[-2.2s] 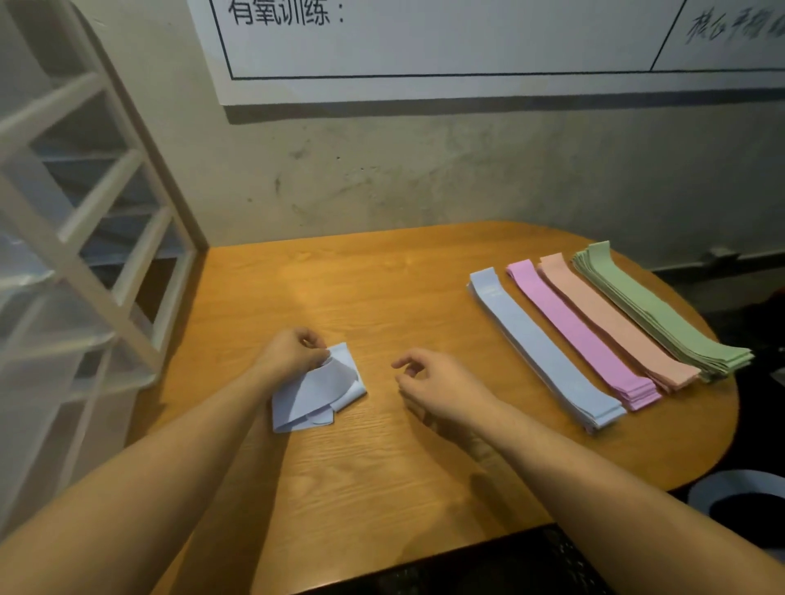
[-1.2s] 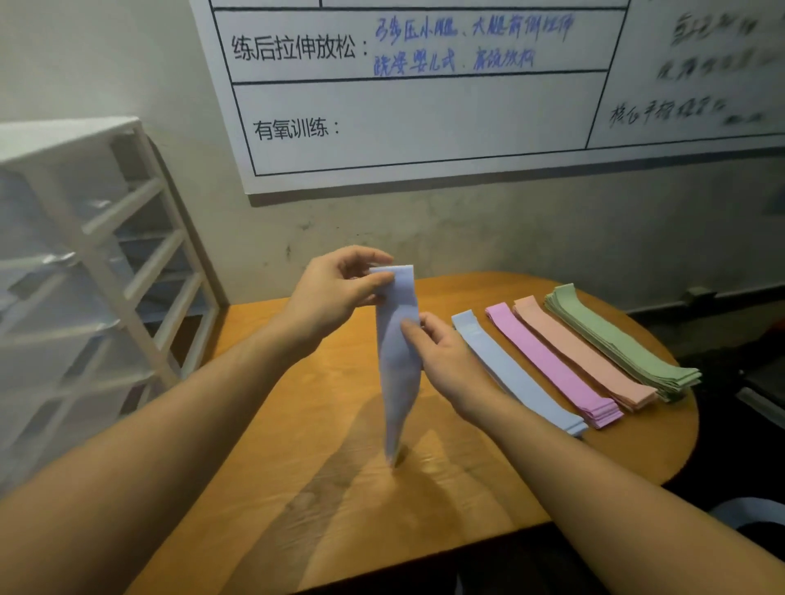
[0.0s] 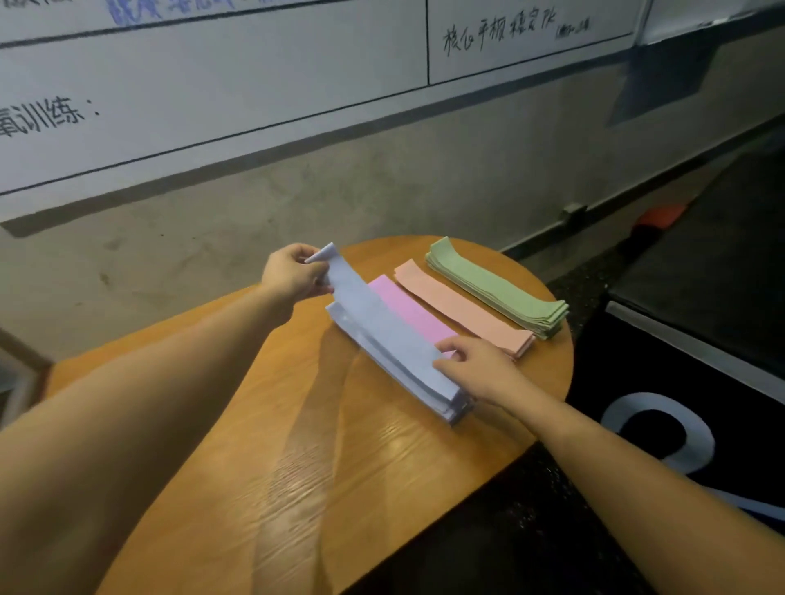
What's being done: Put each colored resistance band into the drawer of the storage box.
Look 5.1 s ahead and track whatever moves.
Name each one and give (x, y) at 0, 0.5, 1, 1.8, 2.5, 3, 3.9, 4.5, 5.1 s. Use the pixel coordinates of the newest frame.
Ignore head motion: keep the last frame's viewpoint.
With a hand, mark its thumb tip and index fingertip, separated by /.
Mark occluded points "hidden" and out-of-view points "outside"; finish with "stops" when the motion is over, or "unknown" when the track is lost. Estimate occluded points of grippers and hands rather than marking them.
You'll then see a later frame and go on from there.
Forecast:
single light blue resistance band: (385, 326) (395, 353) (393, 358) hidden hidden hidden hidden hidden hidden
stack of green resistance bands: (494, 290) (494, 290) (494, 290) (494, 290) (491, 293) (490, 294) (425, 281) (222, 419) (208, 453)
left hand: (322, 270)/(324, 265) (343, 306)/(342, 305) (341, 307)/(340, 299) (436, 265)/(434, 255) (453, 262)/(442, 238) (450, 265)/(446, 243) (364, 277)/(366, 239) (137, 483)/(119, 452) (106, 530)/(107, 483)
right hand: (437, 358)/(435, 343) (440, 375)/(442, 359) (434, 378)/(437, 365) (511, 292)/(511, 291) (533, 314)/(546, 299) (528, 320)/(541, 314) (494, 309)/(498, 291) (305, 398)/(293, 378) (290, 421)/(270, 397)

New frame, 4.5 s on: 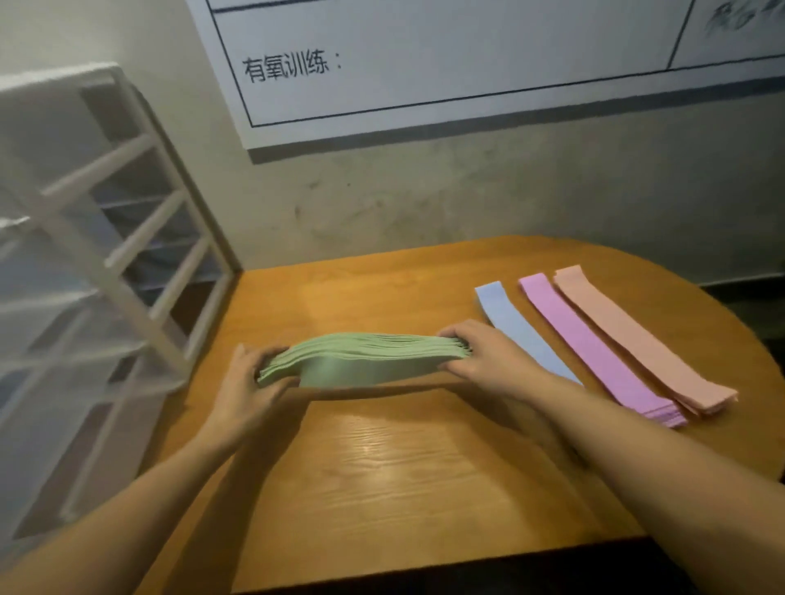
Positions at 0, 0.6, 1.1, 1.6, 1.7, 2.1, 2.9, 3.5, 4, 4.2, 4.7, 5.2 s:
stack of green resistance bands: (364, 358) (322, 391) (327, 395) (326, 402) (324, 404) (288, 409) (210, 409) (229, 421) (244, 432) (243, 442) (262, 448) (268, 439)
left hand: (292, 385)/(285, 354) (263, 411)/(272, 375) (268, 404)/(266, 387) (257, 401)/(255, 379) (257, 402)/(256, 385) (251, 395)/(252, 383) (238, 391)/(246, 375) (224, 388)/(243, 373) (255, 415)/(259, 400) (274, 449)/(249, 386) (268, 458)/(255, 394) (277, 461)/(257, 392)
right hand: (442, 367)/(435, 344) (422, 384)/(409, 355) (421, 375)/(426, 355) (427, 358)/(430, 347) (424, 358)/(431, 343) (354, 325)/(370, 289) (202, 390)/(225, 326) (263, 386)/(248, 345) (266, 410)/(289, 384) (269, 440)/(297, 413) (298, 459)/(308, 366) (293, 448)/(307, 388)

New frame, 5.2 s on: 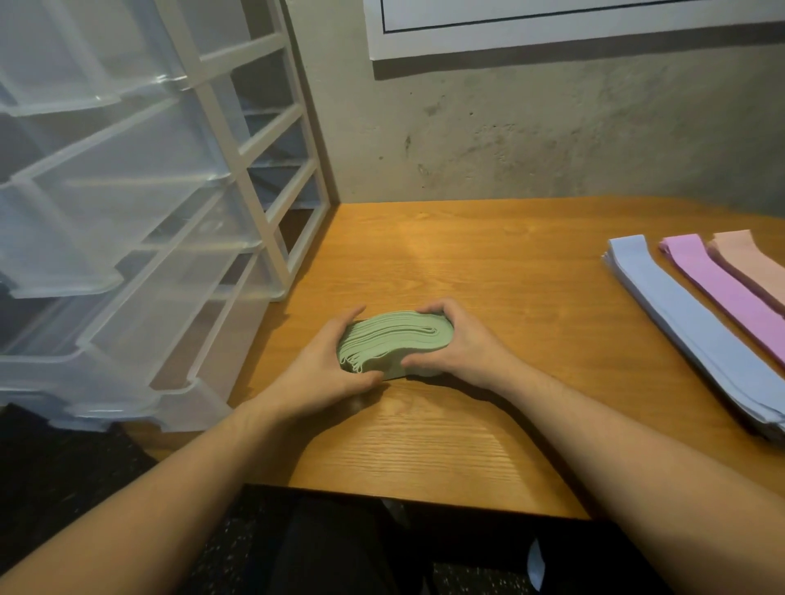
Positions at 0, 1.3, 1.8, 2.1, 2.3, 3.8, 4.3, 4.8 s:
stack of green resistance bands: (395, 341) (143, 401) (179, 340) (186, 333) (179, 337) (190, 361) (179, 380) (191, 370)
clear plastic drawer with blue handle: (108, 313) (108, 313) (95, 297) (102, 289) stops
clear plastic drawer with blue handle: (153, 386) (153, 386) (153, 386) (85, 438) (85, 449) (183, 392) stops
left hand: (384, 376)/(366, 307) outside (64, 422)/(60, 343) (62, 406)/(74, 332) (46, 419)/(63, 343) (108, 413)/(125, 351) (117, 368)/(135, 366) (98, 377)/(139, 353)
right hand: (401, 366)/(417, 312) (87, 522)/(91, 423) (100, 426)/(120, 334) (103, 409)/(132, 325) (105, 410)/(134, 328) (129, 415)/(156, 356) (122, 393)/(143, 382) (156, 373)/(172, 360)

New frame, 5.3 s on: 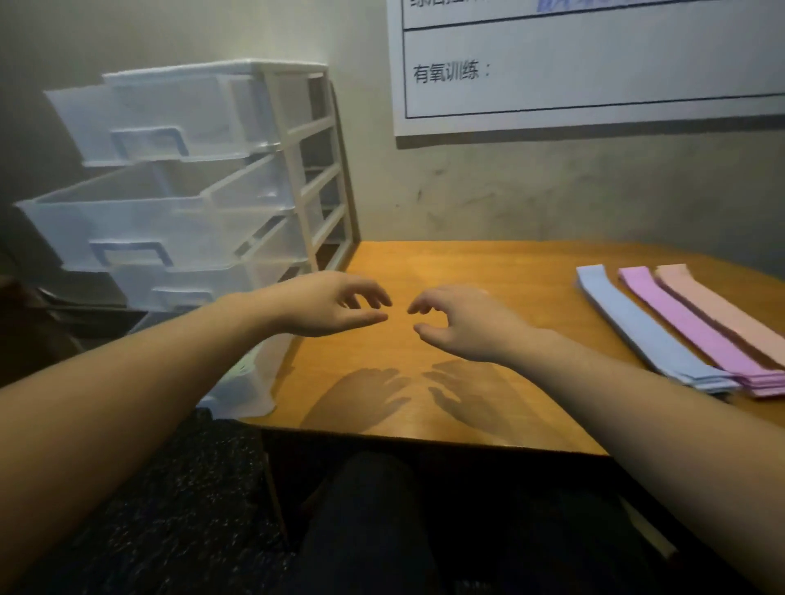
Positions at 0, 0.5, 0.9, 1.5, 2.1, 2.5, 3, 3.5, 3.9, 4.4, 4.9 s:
stack of light blue resistance bands: (644, 331) (644, 331) (644, 331) (642, 338) (639, 324) (608, 317) (515, 324) (469, 351) (476, 354) stops
left hand: (389, 314)/(394, 304) (577, 325)/(575, 319) (602, 294)/(594, 275) (606, 281)/(591, 270) (584, 285)/(585, 272) (533, 293)/(530, 276) (441, 325)/(444, 303) (403, 357)/(407, 329) (406, 355)/(406, 330) (399, 353)/(402, 326) (400, 344)/(397, 323)
right hand: (413, 325)/(408, 309) (625, 325)/(615, 311) (661, 312)/(657, 293) (630, 320)/(633, 300) (625, 323)/(645, 291) (621, 349)/(628, 319) (544, 341)/(535, 316) (516, 369)/(501, 333) (555, 366)/(550, 344) (548, 374)/(561, 358) (562, 349)/(567, 350)

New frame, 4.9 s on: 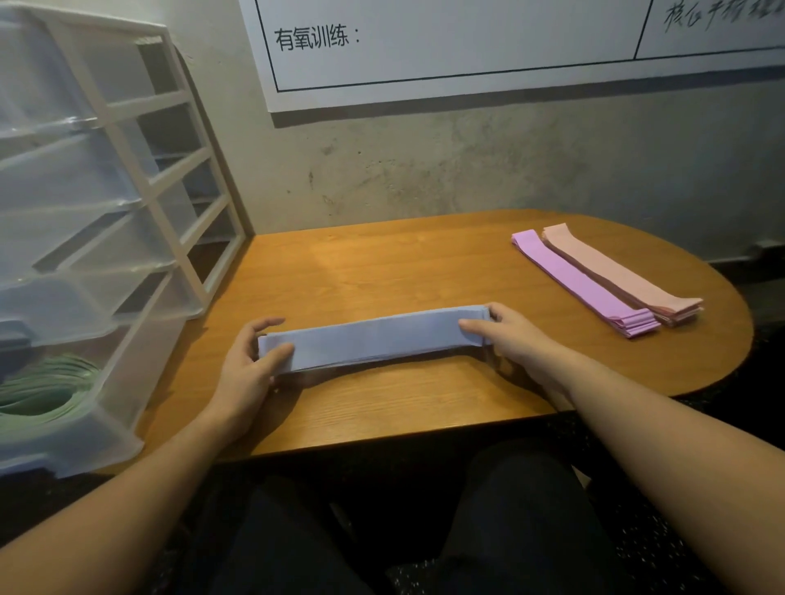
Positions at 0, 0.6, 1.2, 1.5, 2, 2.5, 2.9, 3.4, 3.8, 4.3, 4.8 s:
stack of light blue resistance bands: (374, 340) (363, 344) (299, 335) (295, 347) (312, 344) (329, 358) (332, 364) (334, 363) (329, 364) (306, 350) (10, 377)
left hand: (291, 344)/(285, 321) (301, 339)/(301, 326) (298, 341)/(296, 325) (291, 335)/(303, 333) (316, 340)/(300, 328) (313, 380)/(310, 325) (310, 392)/(321, 344) (327, 382)/(314, 339) (322, 389)/(307, 344) (286, 372)/(270, 326) outside/(2, 357)
right hand: (458, 321)/(465, 321) (403, 286)/(423, 279) (290, 330)/(318, 303) (290, 303)/(312, 292) (344, 351)/(303, 325) (354, 380)/(348, 342) (359, 378)/(351, 348) (361, 378)/(355, 345) (361, 378)/(353, 336) (333, 352)/(355, 311) (94, 381)/(126, 328)

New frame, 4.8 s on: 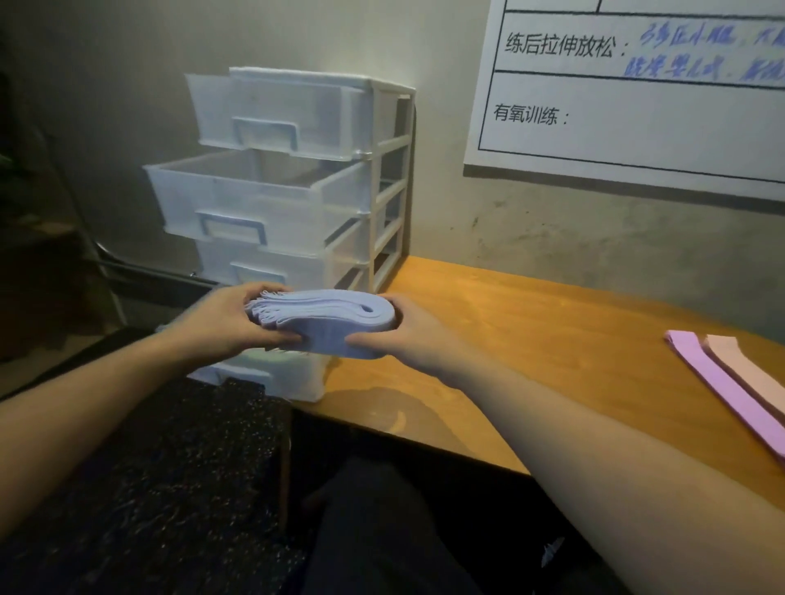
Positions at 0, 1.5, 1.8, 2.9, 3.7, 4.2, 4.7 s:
stack of light blue resistance bands: (325, 320) (276, 280) (271, 273) (256, 272) (260, 291) stops
clear plastic drawer with blue handle: (280, 261) (248, 291) (235, 299) (248, 306) stops
left hand: (300, 347)/(305, 304) (241, 294)/(245, 259) (218, 278)/(241, 251) (222, 288)/(244, 259) (262, 258)/(268, 266) (325, 249)/(334, 246) (567, 329)/(567, 324)
right hand: (348, 339)/(364, 308) (287, 293)/(308, 260) (282, 279)/(305, 254) (259, 283)/(281, 247) (282, 268)/(279, 267) (356, 266)/(349, 260) (602, 348)/(590, 342)

